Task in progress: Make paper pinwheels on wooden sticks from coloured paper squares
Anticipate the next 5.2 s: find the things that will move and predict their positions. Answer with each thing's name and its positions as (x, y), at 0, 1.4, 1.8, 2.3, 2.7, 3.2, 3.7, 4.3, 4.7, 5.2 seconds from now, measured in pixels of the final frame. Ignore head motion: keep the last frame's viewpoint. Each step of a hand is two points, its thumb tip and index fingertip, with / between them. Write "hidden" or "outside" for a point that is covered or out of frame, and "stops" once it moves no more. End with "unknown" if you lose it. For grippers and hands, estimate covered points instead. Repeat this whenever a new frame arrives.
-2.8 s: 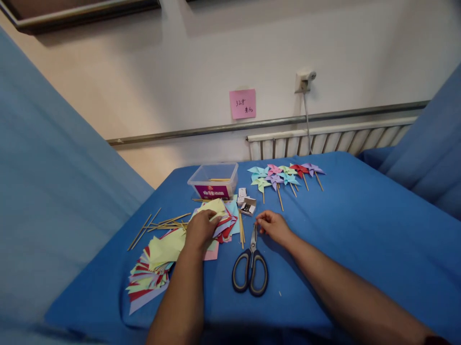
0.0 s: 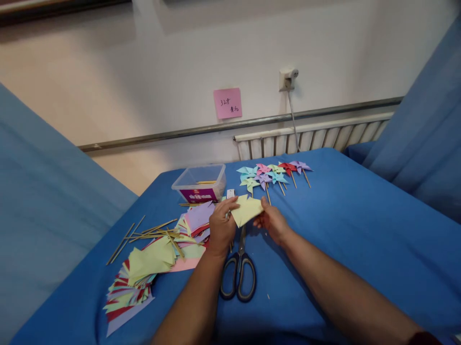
pale yellow paper square: (246, 210) (255, 203) (258, 205) (258, 204) (256, 205) (260, 201) (253, 209) (243, 208) stops
left hand: (237, 210)/(240, 207) (250, 211)/(245, 216) (250, 209)/(245, 222) (250, 214)/(247, 224) (254, 221)/(251, 225) (247, 212)/(248, 219) (250, 210)/(251, 211) (243, 208)/(243, 204) (238, 205)/(239, 200) (243, 207)/(242, 202)
right hand: (262, 197)/(251, 210) (259, 203)/(256, 202) (259, 202)/(256, 201) (260, 202)/(258, 200) (258, 204)/(255, 203) (262, 200)/(260, 197) (254, 209)/(253, 204) (257, 208)/(260, 195) (248, 221)/(244, 214) (249, 216)/(249, 219)

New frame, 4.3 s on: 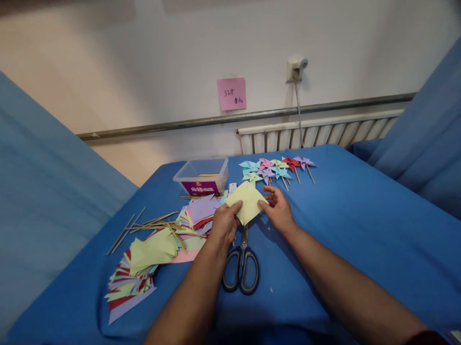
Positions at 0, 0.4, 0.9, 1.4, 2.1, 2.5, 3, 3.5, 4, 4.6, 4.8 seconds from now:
pale yellow paper square: (246, 201) (242, 199) (243, 199) (245, 199) (245, 198) (250, 206) (252, 211) (256, 202) (244, 201) stops
left hand: (246, 202)/(245, 197) (241, 199)/(241, 194) (246, 201)/(245, 196) (250, 204)/(249, 198) (255, 207)/(252, 201) (252, 211)/(251, 207) (252, 217)/(253, 213) (256, 207)/(252, 209) (243, 203)/(243, 197) (248, 206)/(245, 205) (250, 207)/(247, 207)
right hand: (260, 203)/(263, 190) (250, 215)/(247, 208) (252, 210)/(252, 213) (254, 208)/(256, 212) (255, 208)/(256, 213) (259, 201)/(264, 189) (250, 214)/(255, 204) (258, 203)/(262, 198) (260, 207)/(265, 187) (252, 210)/(252, 212) (255, 209)/(256, 212)

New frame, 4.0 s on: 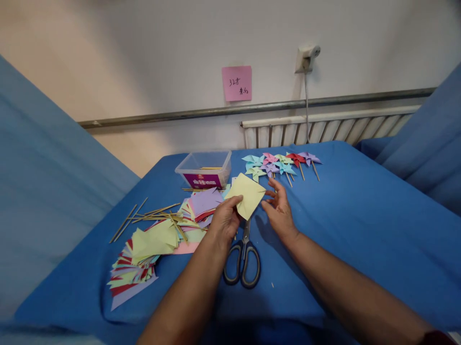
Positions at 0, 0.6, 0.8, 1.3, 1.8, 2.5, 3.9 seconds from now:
pale yellow paper square: (246, 196) (248, 195) (249, 195) (249, 197) (249, 197) (255, 206) (245, 199)
left hand: (246, 198)/(245, 191) (251, 200)/(247, 200) (253, 201)/(250, 202) (255, 202)/(251, 204) (255, 203)/(249, 206) (254, 210)/(249, 209) (243, 198)/(243, 191)
right hand: (262, 202)/(268, 181) (255, 205)/(255, 207) (258, 203)/(259, 207) (259, 203)/(261, 208) (258, 203)/(261, 209) (260, 198)/(261, 193) (258, 210)/(251, 198)

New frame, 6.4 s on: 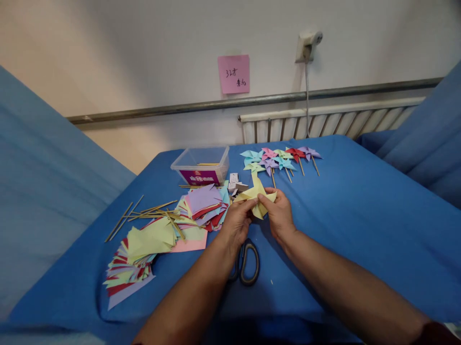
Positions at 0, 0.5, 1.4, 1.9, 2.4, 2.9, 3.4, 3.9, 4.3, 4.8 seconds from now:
pale yellow paper square: (257, 196) (245, 195) (250, 197) (251, 197) (251, 196) (252, 196) (253, 196) (253, 199) (254, 200) (232, 189)
left hand: (261, 200)/(260, 198) (245, 195)/(242, 189) (253, 201)/(251, 194) (254, 202)/(252, 195) (256, 202)/(254, 196) (258, 202)/(255, 197) (258, 202)/(256, 197) (254, 203)/(254, 200) (260, 204)/(258, 200) (235, 191)/(232, 190)
right hand: (259, 195)/(266, 190) (261, 197)/(263, 180) (255, 202)/(257, 206) (255, 201)/(258, 206) (255, 201)/(259, 206) (255, 201)/(260, 206) (256, 201)/(260, 207) (255, 200)/(260, 190) (255, 200)/(261, 194) (258, 194)/(259, 195)

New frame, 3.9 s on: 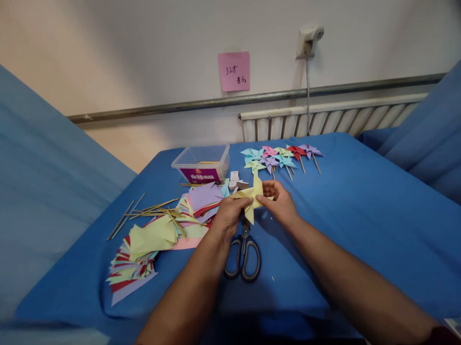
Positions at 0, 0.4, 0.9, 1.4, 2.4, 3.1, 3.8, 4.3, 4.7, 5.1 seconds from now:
pale yellow paper square: (254, 196) (255, 198) (233, 187) (228, 183) (230, 184) (230, 183) (243, 188) stops
left hand: (255, 201)/(255, 197) (261, 201)/(259, 197) (235, 189)/(233, 188) (229, 185)/(225, 185) (232, 186)/(228, 182) (233, 185)/(230, 183) (244, 189)/(241, 188) stops
right hand: (256, 197)/(261, 188) (256, 198)/(261, 191) (259, 192)/(260, 192) (242, 195)/(239, 196) (242, 193)/(237, 190) (248, 196)/(249, 201) (255, 213)/(257, 217) (258, 211)/(259, 215) (264, 207)/(261, 209) (267, 212)/(265, 216)

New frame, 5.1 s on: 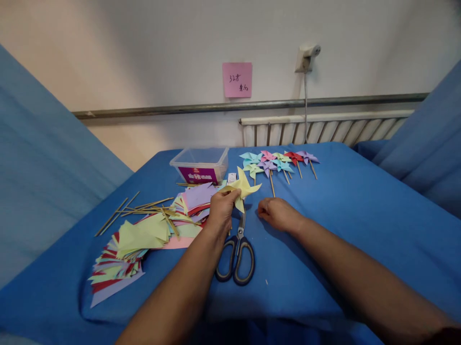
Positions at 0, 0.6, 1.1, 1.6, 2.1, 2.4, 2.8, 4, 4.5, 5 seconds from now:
pale yellow paper square: (242, 189) (244, 189) (255, 192) (253, 194) (252, 194) (253, 194) (254, 193) (260, 192) stops
small metal pin: hidden (255, 208) (258, 196) (258, 196) (258, 197) (257, 197) (257, 197) hidden hidden hidden
left hand: (243, 191)/(241, 189) (242, 192)/(240, 192) (257, 196)/(255, 194) (257, 198)/(254, 196) (256, 198)/(254, 196) (257, 198)/(254, 196) (256, 197)/(254, 197) (257, 201)/(257, 198) stops
right hand: (263, 215)/(261, 219) (257, 209)/(257, 210) (259, 197)/(259, 197) stops

